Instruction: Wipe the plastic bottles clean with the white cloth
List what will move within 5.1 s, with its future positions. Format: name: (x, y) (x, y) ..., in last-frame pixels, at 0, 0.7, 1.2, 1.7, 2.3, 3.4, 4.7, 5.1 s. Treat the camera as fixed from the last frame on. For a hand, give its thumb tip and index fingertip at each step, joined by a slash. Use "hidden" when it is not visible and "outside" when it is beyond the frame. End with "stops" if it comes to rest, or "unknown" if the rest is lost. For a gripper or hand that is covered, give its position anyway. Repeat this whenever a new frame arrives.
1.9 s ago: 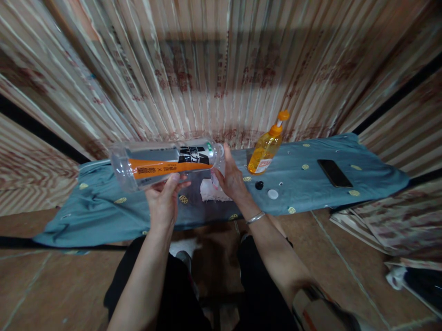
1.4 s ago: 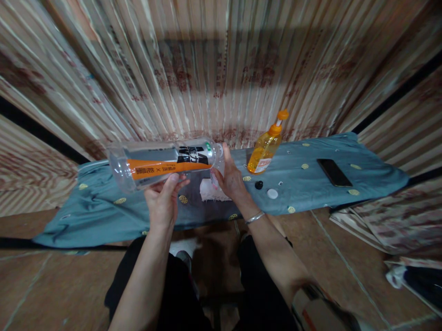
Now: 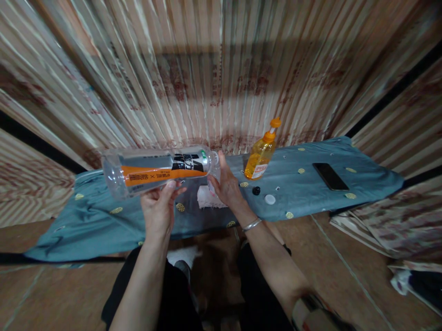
left hand: (178, 180)/(170, 182) (177, 178)/(170, 181) (177, 180)/(170, 182) (177, 180)/(172, 180) (177, 179)/(169, 179) (180, 180)/(166, 180) (182, 180)/(166, 176) (182, 181)/(164, 175)

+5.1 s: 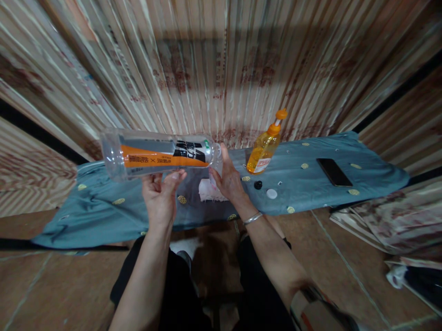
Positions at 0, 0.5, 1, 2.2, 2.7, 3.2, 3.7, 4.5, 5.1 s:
large clear bottle with orange label: (160, 154) (159, 153) (159, 152) (160, 150) (159, 150) (160, 149) (160, 148) (160, 144) (159, 142)
left hand: (184, 172)/(165, 166) (184, 171)/(164, 162) (185, 172)/(165, 162) (182, 172)/(164, 160) (181, 172)/(163, 162) (182, 173)/(165, 162) (182, 173)/(167, 162) (183, 173)/(166, 155) (183, 170)/(166, 155)

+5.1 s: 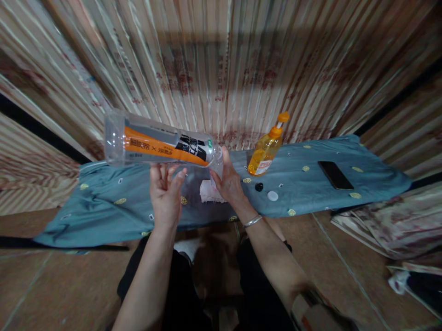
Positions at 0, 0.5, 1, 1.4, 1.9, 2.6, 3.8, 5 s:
large clear bottle with orange label: (162, 143) (162, 143) (162, 142) (161, 142) (160, 140) (159, 138) (159, 133) (160, 130)
left hand: (185, 172)/(168, 156) (186, 171)/(168, 154) (187, 171)/(168, 155) (186, 170)/(168, 154) (187, 169)/(168, 152) (187, 170)/(167, 148) (190, 169)/(167, 146) (190, 169)/(167, 144)

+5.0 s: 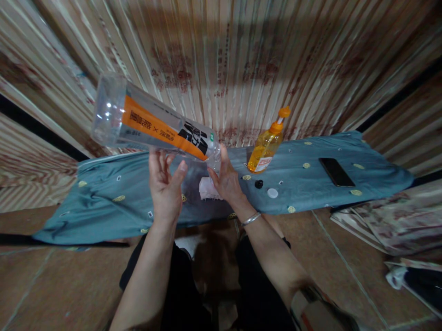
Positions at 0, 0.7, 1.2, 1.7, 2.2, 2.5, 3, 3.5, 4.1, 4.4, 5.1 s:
large clear bottle with orange label: (155, 125) (156, 123) (156, 121) (157, 121) (158, 121) (159, 120) (160, 153) (162, 166) (173, 166) (169, 165) (166, 165)
right hand: (209, 167)/(221, 142) (209, 168)/(219, 143) (209, 168)/(220, 143) (208, 167)/(219, 143) (208, 167)/(220, 143) (210, 167)/(220, 143) (209, 168)/(220, 144) (210, 170)/(227, 146) stops

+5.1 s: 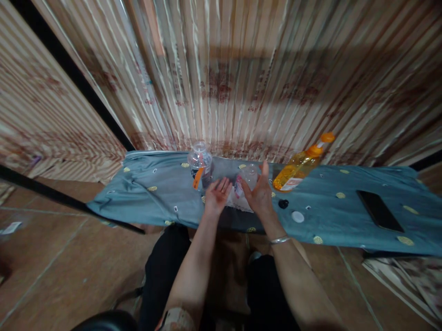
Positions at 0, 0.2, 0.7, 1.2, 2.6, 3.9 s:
black bottle cap: (283, 204) (283, 204) (283, 204) (284, 203) (253, 165) (251, 167)
left hand: (217, 180)/(218, 178) (240, 191)/(227, 176) (253, 192)/(241, 173) (253, 191)/(242, 175) unknown
right hand: (240, 179)/(263, 160) (240, 179)/(264, 160) (256, 177)/(265, 161) (284, 201)/(283, 192) (257, 170)/(250, 169) (248, 172)/(250, 166)

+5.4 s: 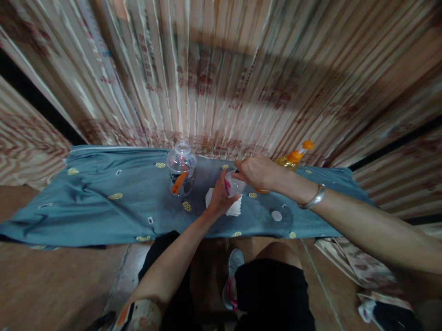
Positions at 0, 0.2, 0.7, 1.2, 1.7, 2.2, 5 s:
small clear bottle with pink label: (234, 184) (234, 184) (233, 183) (231, 182) (213, 180) (210, 186) (228, 187)
black bottle cap: (238, 171) (238, 173) (238, 172) (236, 172) (211, 166) (210, 171) (232, 175)
white cloth: (230, 206) (230, 206) (230, 206) (230, 206) (227, 202) (231, 198) (238, 186)
left hand: (239, 195)/(226, 170) (239, 195)/(226, 170) (239, 195)/(225, 170) (238, 194)/(222, 170) (223, 192)/(202, 168) (219, 197)/(196, 170) unknown
right hand: (235, 176)/(237, 170) (238, 178)/(235, 171) (236, 176)/(240, 172) (237, 173)/(239, 164) (232, 198)/(233, 192) (239, 194)/(238, 193) (229, 202)/(239, 182)

